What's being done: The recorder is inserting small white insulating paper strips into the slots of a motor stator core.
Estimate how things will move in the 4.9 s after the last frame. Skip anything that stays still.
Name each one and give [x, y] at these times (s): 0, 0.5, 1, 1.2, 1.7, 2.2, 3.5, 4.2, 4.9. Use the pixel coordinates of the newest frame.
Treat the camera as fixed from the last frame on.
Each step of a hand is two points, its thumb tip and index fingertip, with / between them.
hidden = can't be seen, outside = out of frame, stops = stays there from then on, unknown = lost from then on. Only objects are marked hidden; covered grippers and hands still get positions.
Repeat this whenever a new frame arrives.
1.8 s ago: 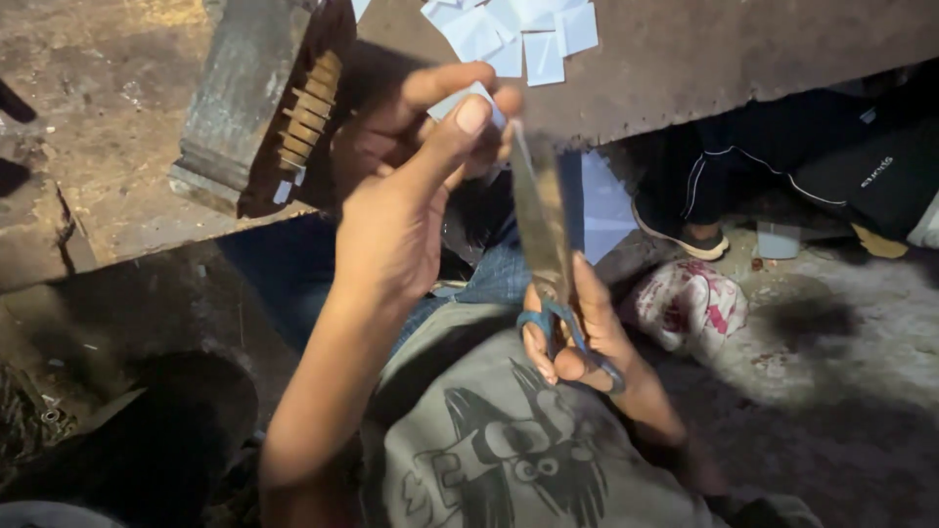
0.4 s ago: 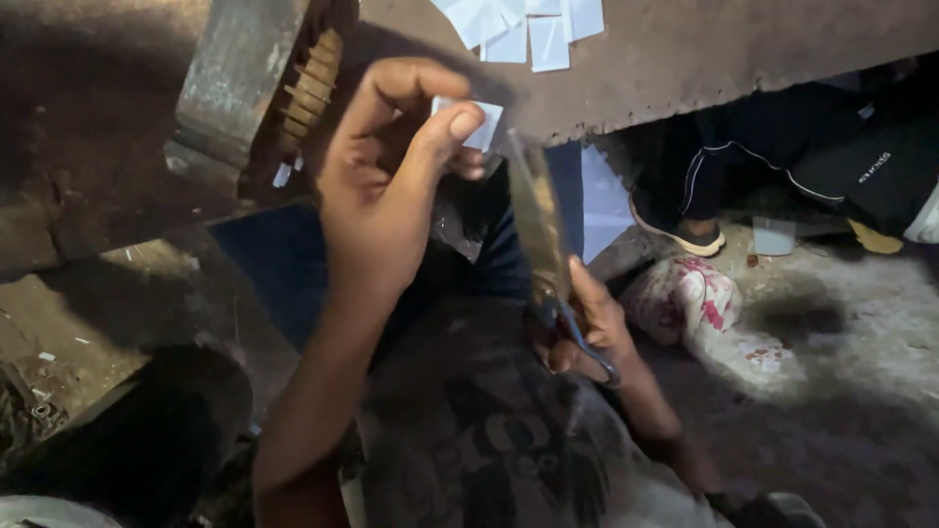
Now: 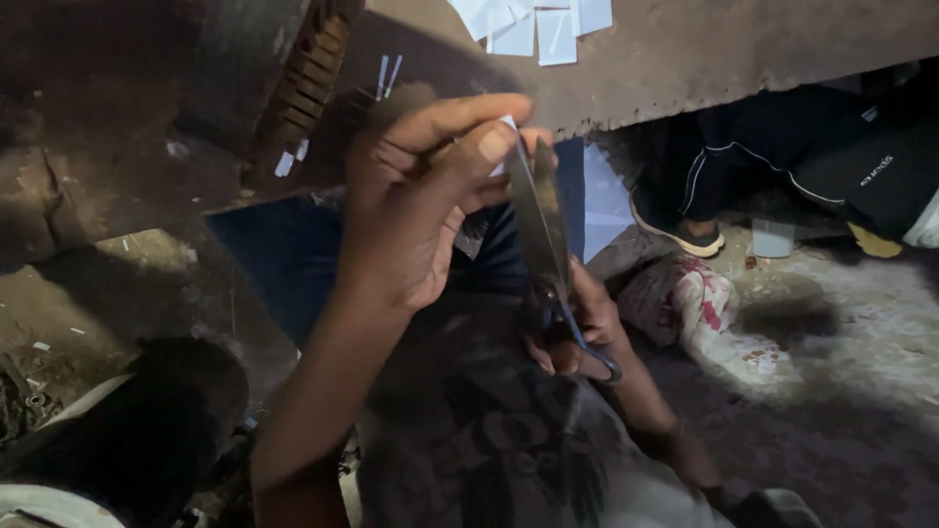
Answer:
blue-handled scissors: [550, 279] [552, 283] [549, 282] [550, 286] [552, 278] [720, 52] outside stops
metal motor stator core: [267, 73] [267, 73] [267, 73] [267, 73] [267, 73] [267, 73] [267, 73] [268, 59] [241, 60]
white insulating paper piece: [503, 139] [523, 149] [477, 122] [473, 124] [516, 138] [469, 136] [420, 175] [305, 142] [278, 137]
left hand: [500, 139]/[518, 111] [496, 144]/[516, 120] [476, 128]/[491, 96] [478, 129]/[491, 104] [504, 149]/[522, 119] [460, 148]/[466, 107] [353, 254]/[314, 222] [269, 198]/[237, 147] [286, 165]/[191, 136]
right hand: [564, 340]/[554, 259] [571, 371]/[577, 259] [583, 373]/[562, 249] [569, 374]/[565, 260] [562, 371]/[584, 264] [671, 147]/[719, 78] [428, 188]/[433, 159] [314, 154]/[339, 147] [299, 127]/[345, 118]

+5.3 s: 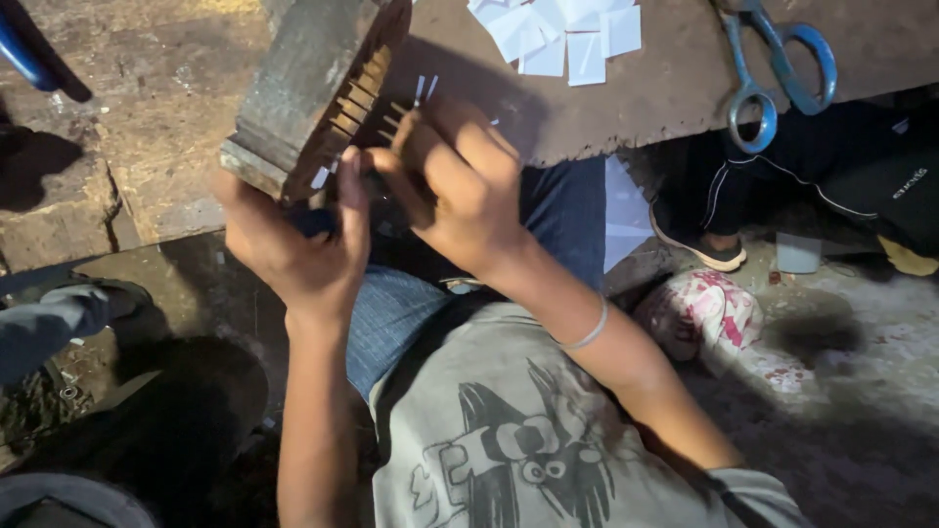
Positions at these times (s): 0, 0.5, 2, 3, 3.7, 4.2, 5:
blue-handled scissors: [741, 7] [751, 26] [622, 260] [583, 286] [580, 290] [582, 299] [589, 288]
white insulating paper piece: hidden hidden [558, 124] [544, 141] [552, 164] [556, 164] [536, 158]
left hand: [354, 153]/[256, 136] [355, 148]/[244, 140] [533, 83]/[533, 49] [533, 132]/[536, 108] [549, 164]/[558, 139] [542, 162]/[556, 138] [540, 159]/[529, 122]
right hand: [379, 153]/[403, 134] [744, 117]/[761, 108] [609, 348]/[605, 236] [609, 374]/[600, 260] [560, 361]/[601, 267] [585, 382]/[608, 281] [570, 360]/[607, 269]

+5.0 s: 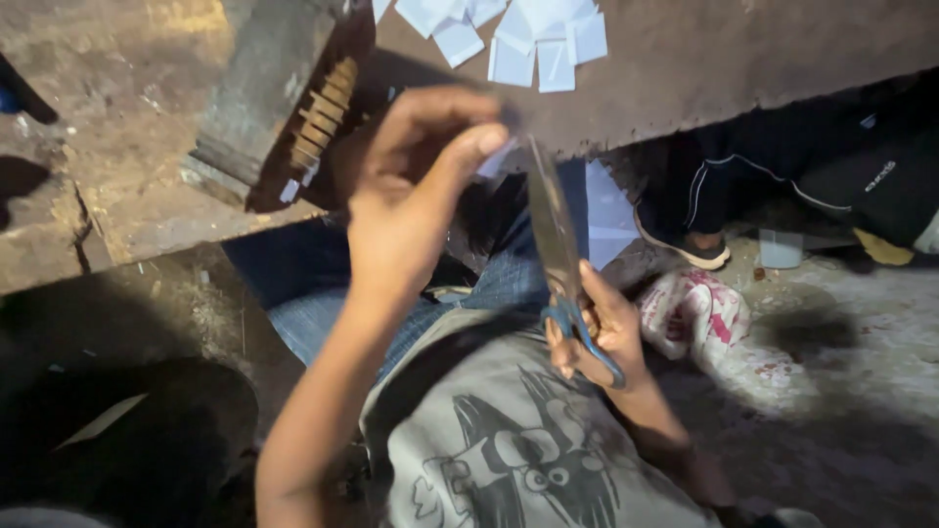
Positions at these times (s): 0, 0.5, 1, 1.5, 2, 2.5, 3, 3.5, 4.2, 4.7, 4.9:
blue-handled scissors: [565, 285] [556, 290] [561, 296] [680, 118] [683, 14] stops
white insulating paper piece: [499, 155] [503, 146] [531, 183] [469, 158] [555, 198] [541, 246] [406, 179] [331, 141] [326, 136] [326, 131] [317, 127]
left hand: [503, 155]/[490, 120] [476, 143]/[499, 114] [520, 186]/[536, 160] [469, 172]/[477, 146] [543, 253]/[541, 201] [541, 262]/[528, 242] [264, 289]/[190, 219] [271, 236]/[213, 108] [349, 158]/[194, 120] [315, 189]/[167, 185] [306, 188]/[158, 179]
right hand: [551, 358]/[583, 265] [582, 381]/[572, 272] [566, 381]/[569, 275] [649, 204]/[691, 141] [576, 202]/[580, 191] [573, 233]/[573, 222] [433, 185]/[440, 161] [337, 145]/[359, 137] [357, 149]/[388, 126] [339, 123]/[362, 111] [332, 120]/[354, 115]

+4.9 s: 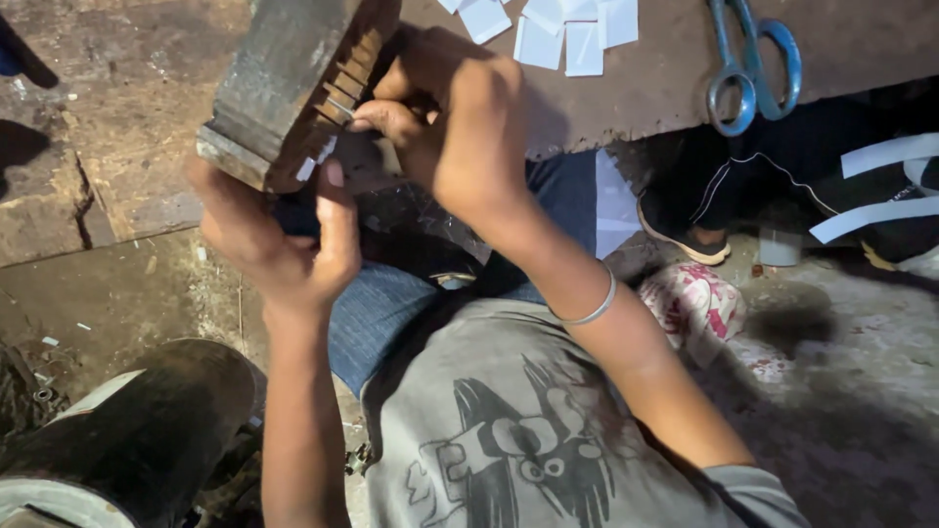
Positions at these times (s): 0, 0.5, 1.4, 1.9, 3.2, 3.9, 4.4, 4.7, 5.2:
metal motor stator core: [301, 82] [409, 147] [328, 102] [312, 99] [420, 152] [411, 150] [430, 173] [385, 184] [348, 97]
white insulating paper piece: [342, 109] [328, 120] [339, 130] [344, 134] [336, 134] [335, 130] hidden hidden hidden
left hand: [326, 172]/[182, 156] [377, 202]/[364, 184] [324, 194]/[252, 148] [331, 191]/[267, 146] [423, 237]/[423, 244] [385, 242]/[282, 149] [412, 167]/[353, 115] [397, 201]/[324, 135] [407, 152]/[330, 97]
right hand: [357, 102]/[381, 98] [430, 106]/[451, 54] [367, 148]/[400, 127] [372, 123]/[384, 111] [443, 153]/[471, 36] [399, 175]/[472, 54] [602, 94]/[663, 14] outside outside

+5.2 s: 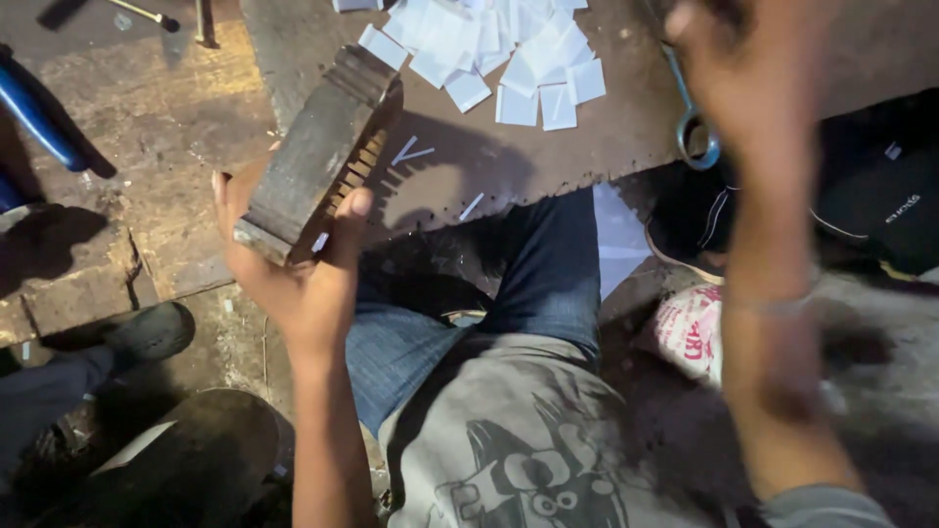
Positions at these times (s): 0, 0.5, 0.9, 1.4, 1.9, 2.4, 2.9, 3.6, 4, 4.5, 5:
blue-handled scissors: [668, 44] [684, 29] [681, 129] [643, 219] [568, 293] [568, 301] [573, 301] [565, 308] [570, 307] [682, 96] [637, 32]
white insulating paper piece: [467, 91] [467, 91] [467, 91] [491, 113] [512, 152] [536, 179] [498, 155] [518, 181] [541, 199] [508, 187] [519, 228]
left hand: [375, 198]/[302, 158] [383, 190]/[198, 168] [490, 139]/[485, 105] [491, 138]/[486, 113] [502, 154]/[515, 122] [523, 185]/[534, 156] [520, 174]/[512, 115] [503, 179]/[519, 153] [529, 202]/[544, 176] [507, 198]/[523, 161] [522, 240]/[502, 243]
right hand: [673, 25]/outside [680, 97]/[710, 65] [643, 214]/[683, 155] [582, 279]/[594, 263] [608, 381]/[582, 264] [585, 382]/[587, 284] [580, 386]/[591, 282] [589, 389]/[585, 291] [603, 390]/[572, 277] [625, 188]/[711, 94] [565, 216]/[547, 204]

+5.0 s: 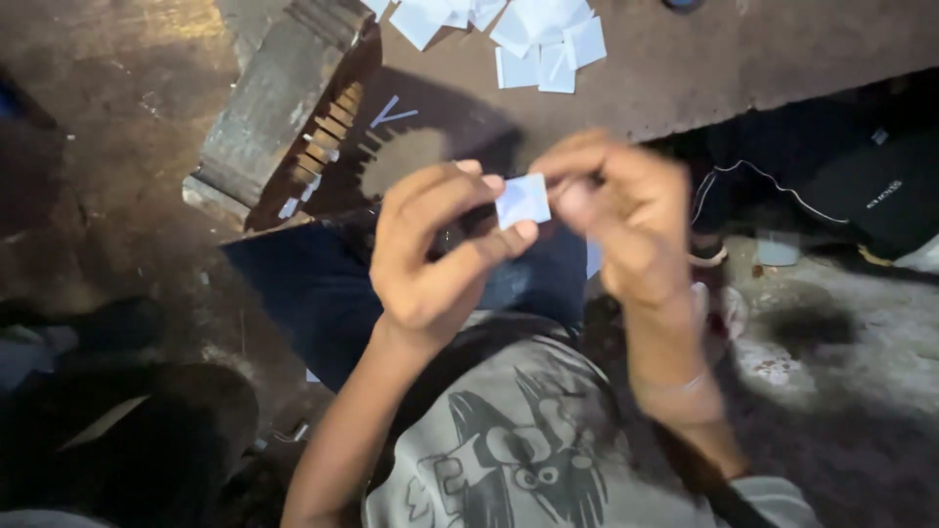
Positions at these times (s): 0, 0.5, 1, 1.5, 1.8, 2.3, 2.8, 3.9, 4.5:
metal motor stator core: [283, 114] [283, 114] [283, 114] [272, 96] [280, 94] [283, 95] [280, 101] [269, 100] [290, 107]
white insulating paper piece: [522, 201] [500, 229] [368, 147] [336, 139] [344, 126] [328, 125] stops
left hand: [525, 215]/[504, 217] [495, 251]/[491, 235] [237, 305]/[178, 225] [156, 247]/[229, 62] [162, 235]/[238, 76] [192, 231]/[270, 107] outside/[228, 81] [282, 107]/[263, 68] [264, 96]/[274, 83]
right hand: [574, 189]/[553, 175] [522, 236]/[506, 213] [405, 155]/[405, 134] [378, 138]/[363, 122] [372, 135]/[370, 115] [378, 144]/[350, 110] [352, 135]/[355, 112] [346, 162]/[351, 124] [347, 119]/[374, 106]

